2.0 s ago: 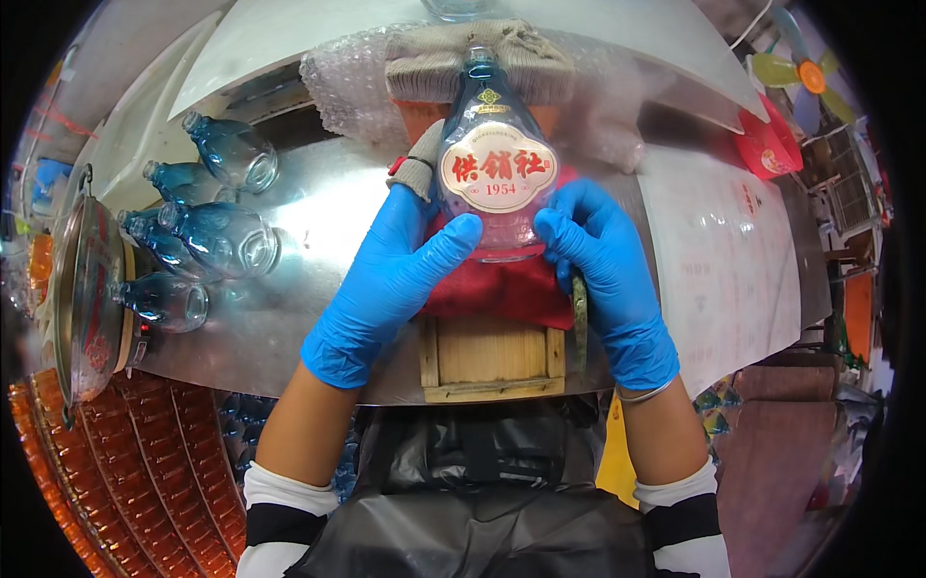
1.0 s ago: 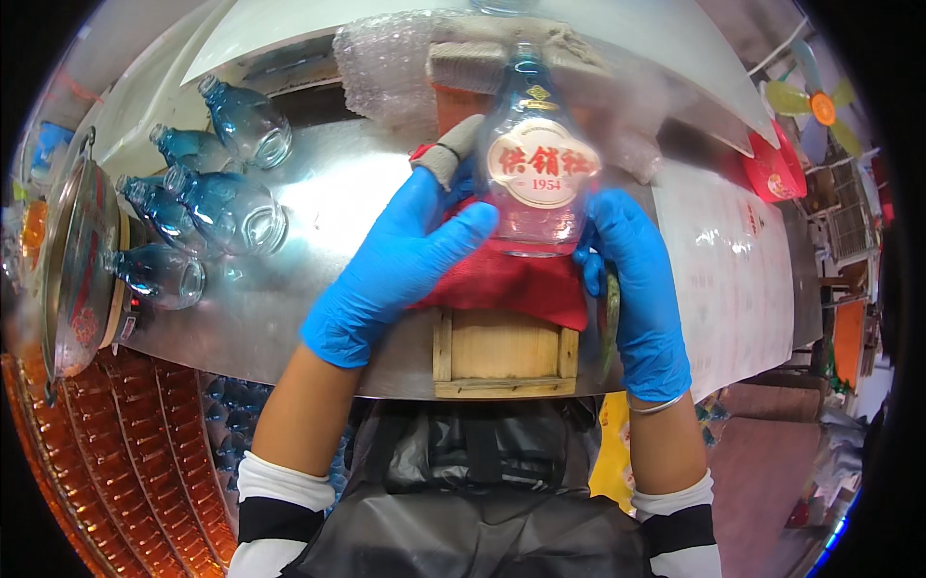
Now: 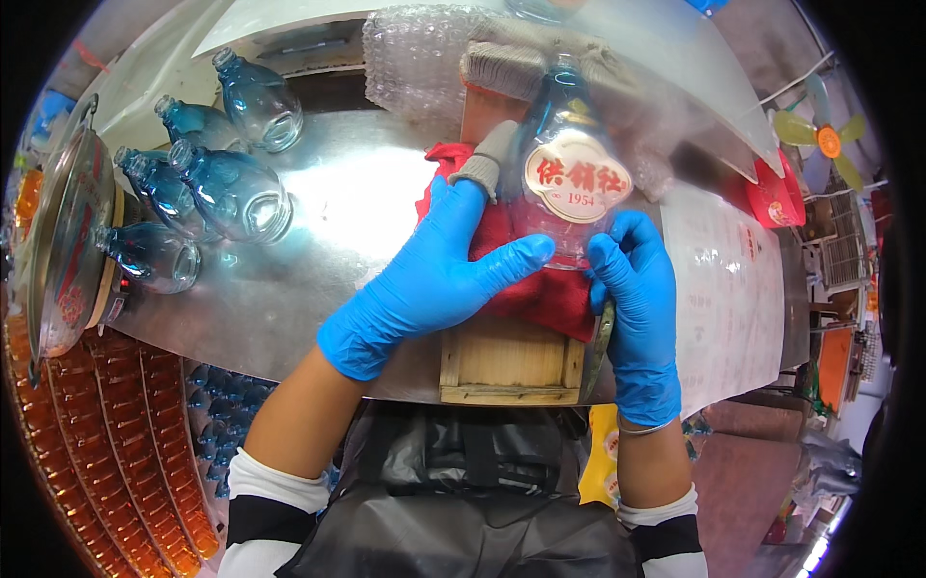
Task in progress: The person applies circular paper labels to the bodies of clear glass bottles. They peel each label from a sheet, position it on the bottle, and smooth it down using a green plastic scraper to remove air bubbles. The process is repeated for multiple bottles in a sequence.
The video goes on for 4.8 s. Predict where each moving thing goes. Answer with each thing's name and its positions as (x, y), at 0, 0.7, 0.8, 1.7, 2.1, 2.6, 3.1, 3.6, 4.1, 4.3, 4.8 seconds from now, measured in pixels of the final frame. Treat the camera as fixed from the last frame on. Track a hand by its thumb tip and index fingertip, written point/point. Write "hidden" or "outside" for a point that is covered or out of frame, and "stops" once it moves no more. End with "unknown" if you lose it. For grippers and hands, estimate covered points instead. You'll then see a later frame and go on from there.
green plastic scraper: (600, 344) (651, 272) (662, 291) (587, 328) (651, 286) (650, 287) (640, 297) (636, 287) (647, 289) (602, 296) (599, 311)
left hand: (551, 252)/(509, 134) (541, 289)/(486, 141) (555, 282)/(481, 143) (549, 285)/(482, 146) (551, 240)/(494, 139) (556, 246)/(491, 143) (539, 259)/(492, 143) (540, 251)/(491, 136) (531, 220)/(493, 139) (537, 226)/(493, 139) (518, 277)/(493, 145)
right hand: (586, 243)/(606, 235) (675, 264)/(672, 248) (635, 303)/(677, 292) (579, 360)/(591, 319) (626, 296)/(664, 270) (632, 297)/(663, 273) (690, 246)/(645, 264) (679, 236)/(638, 260) (617, 300)/(663, 291) (576, 343)/(580, 337) (588, 369)/(576, 356)

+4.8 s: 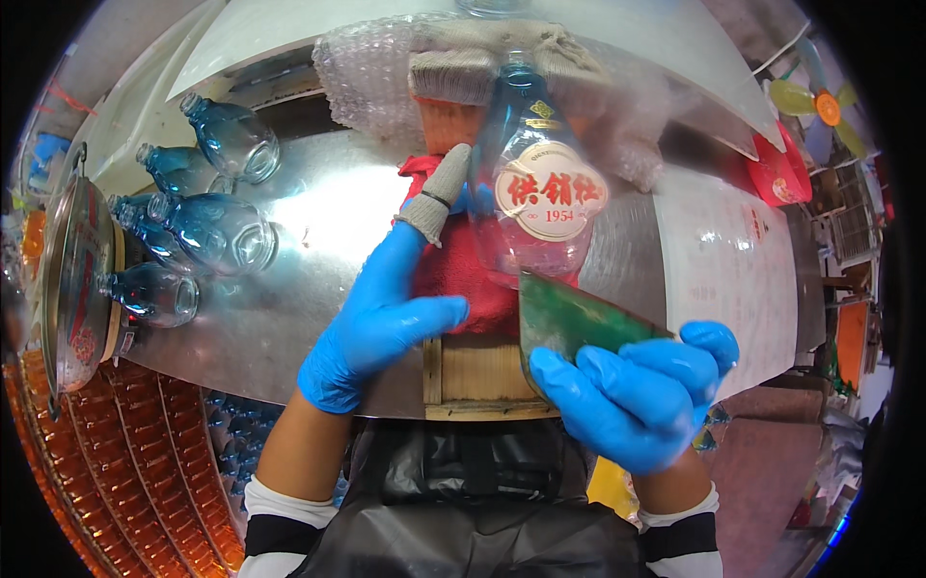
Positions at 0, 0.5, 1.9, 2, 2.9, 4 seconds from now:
green plastic scraper: (576, 325) (615, 310) (632, 267) (625, 290) (626, 298) (684, 134)
left hand: (482, 298)/(455, 157) (525, 284)/(420, 113) (531, 282)/(448, 146) (528, 290)/(457, 158) (482, 137)/(495, 133) (496, 194)/(488, 155)
right hand: (570, 384)/(546, 378) (608, 325)/(632, 322) (635, 267)/(653, 243) (617, 295)/(639, 270) (621, 315)/(642, 294) (716, 76)/(680, 102)

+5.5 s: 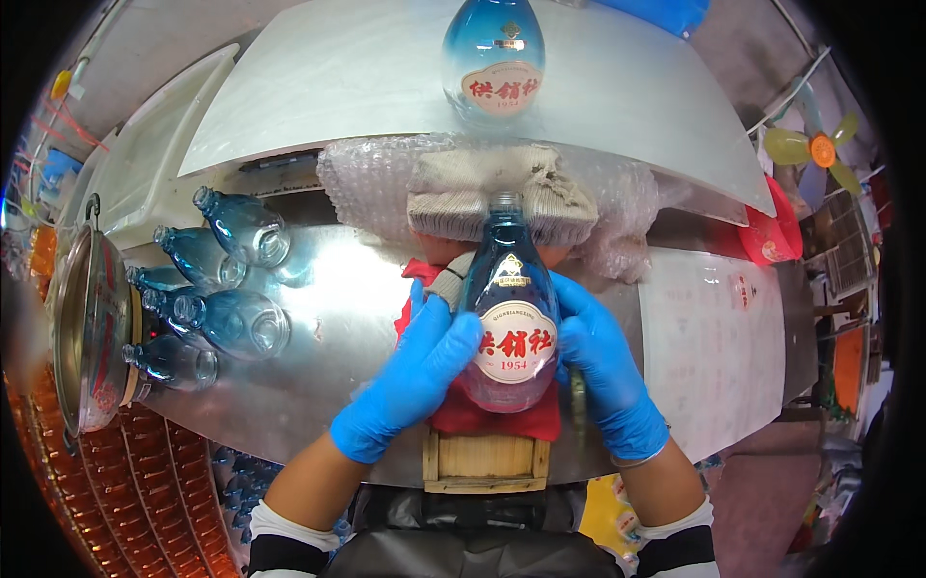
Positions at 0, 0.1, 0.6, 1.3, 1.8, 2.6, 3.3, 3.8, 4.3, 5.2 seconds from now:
green plastic scraper: (577, 402) (573, 403) (580, 410) (582, 403) (565, 392) (587, 330) (585, 373) (590, 385) (562, 381) (518, 435)
left hand: (456, 302)/(472, 263) (449, 298)/(471, 275) (468, 326)/(466, 256) (451, 316)/(455, 250) (459, 328)/(450, 258) (526, 410)/(459, 284) (513, 405)/(448, 289) (513, 402)/(521, 345) (508, 393)/(458, 286) (518, 389)/(449, 294)
right hand: (540, 320)/(524, 275) (540, 310)/(522, 272) (541, 335)/(529, 276) (543, 316)/(525, 272) (556, 297)/(531, 274) (612, 310)/(620, 291) (608, 351)/(616, 364) (624, 361)/(624, 378) (598, 359)/(612, 367) (547, 470)/(508, 472)

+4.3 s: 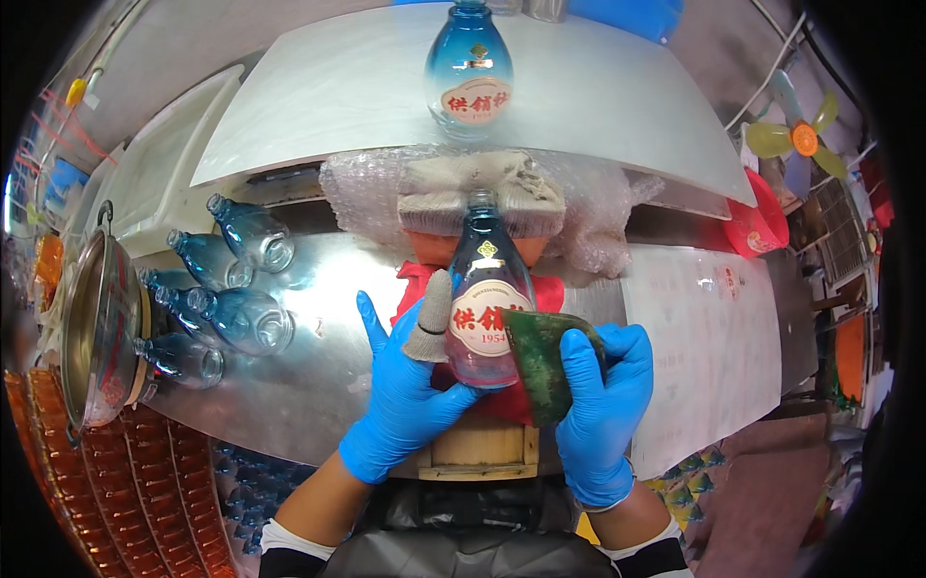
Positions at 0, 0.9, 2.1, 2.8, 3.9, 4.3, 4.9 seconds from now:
blue-tinted glass bottle: (489, 298) (497, 295) (499, 296) (483, 293) (478, 303) (620, 480) (616, 538)
green plastic scraper: (544, 361) (504, 413) (544, 415) (561, 350) (601, 326) (733, 536) (596, 561)
left hand: (496, 379)/(446, 276) (505, 373)/(438, 284) (490, 371)/(460, 274) (483, 374)/(443, 288) (486, 389)/(440, 262) (536, 440)/(540, 379) (562, 449)/(622, 386)
right hand: (577, 338)/(592, 346) (535, 449)/(494, 445) (569, 433)/(538, 430) (587, 376)/(581, 379) (642, 280)/(607, 285) (712, 494)/(712, 440) (622, 540)/(624, 544)

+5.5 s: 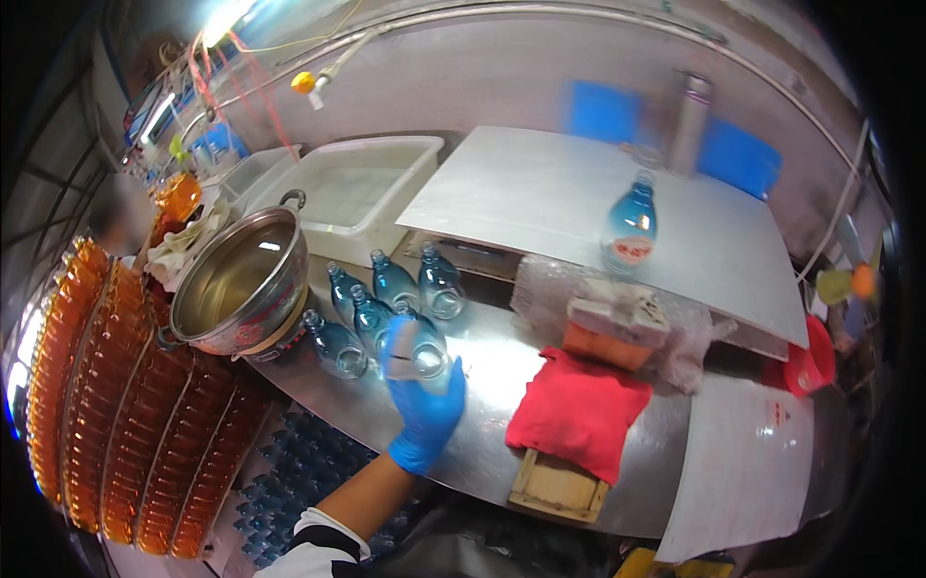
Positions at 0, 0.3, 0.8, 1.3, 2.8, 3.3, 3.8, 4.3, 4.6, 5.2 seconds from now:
green plastic scraper: outside outside (753, 502) (749, 528) hidden (721, 461) (673, 447) (674, 422) (632, 474) (630, 478)
blue-tinted glass bottle: (418, 344) (425, 339) (600, 371) (594, 380) (615, 384) (618, 383) (622, 380) (626, 382) (622, 386) (618, 385)
round label with red characters: (777, 418) (777, 418) (777, 418) (778, 451) (794, 487) (674, 426) (626, 402) (625, 404) (626, 409) (620, 401)
left hand: (469, 359)/(434, 324) (449, 345)/(415, 309) (613, 364)/(595, 303) (608, 436)/(588, 342) (604, 440)/(592, 353) (612, 438)/(598, 345) (618, 441)/(602, 342) (623, 400)/(613, 349) (637, 366)/(620, 351) (636, 353)/(621, 350)
right hand: outside outside (773, 455)/(777, 452) (773, 489)/(780, 468) (798, 510)/(805, 496) (690, 441)/(697, 419) (641, 398)/(647, 382) (653, 362)/(671, 364) (610, 429)/(643, 417) (609, 425)/(642, 415)

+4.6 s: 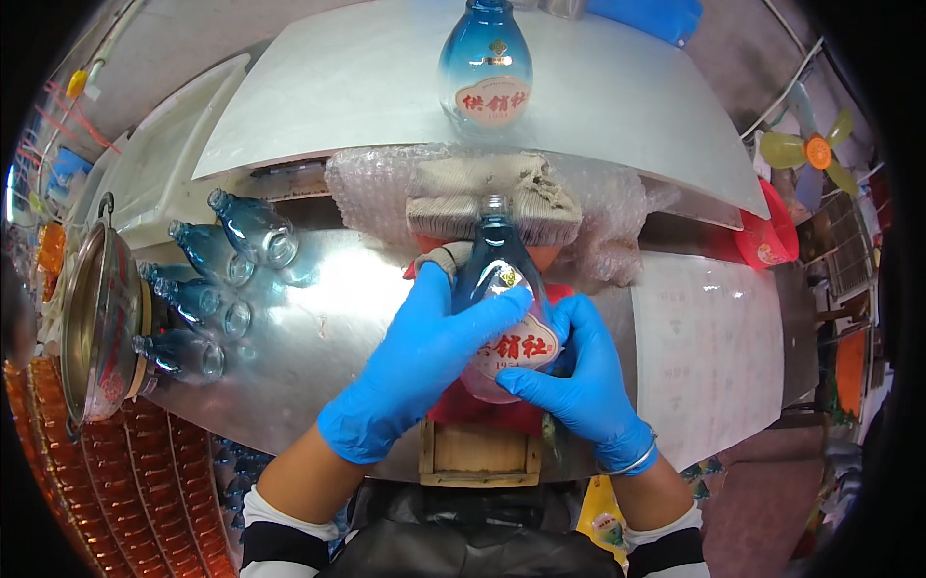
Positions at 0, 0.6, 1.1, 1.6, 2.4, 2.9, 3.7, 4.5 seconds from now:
green plastic scraper: (551, 433) (549, 438) (556, 431) (557, 427) (562, 384) (526, 408) (568, 371) (505, 419)
round label with red characters: (517, 344) (505, 333) (507, 310) (503, 308) (506, 309) (520, 313) (487, 326) (505, 344)
left hand: (512, 286)/(488, 254) (505, 267)/(489, 254) (484, 361)/(457, 263) (481, 366)/(458, 265) (485, 380)/(455, 264) (496, 383)/(443, 285) (486, 388)/(420, 265) (520, 256)/(525, 272)
right hand: (500, 379)/(550, 341) (498, 373)/(548, 339) (528, 353)/(550, 336) (524, 351)/(545, 334) (590, 367)/(595, 370) (504, 446)/(491, 446) (582, 398)/(573, 405) (534, 428)/(500, 427)

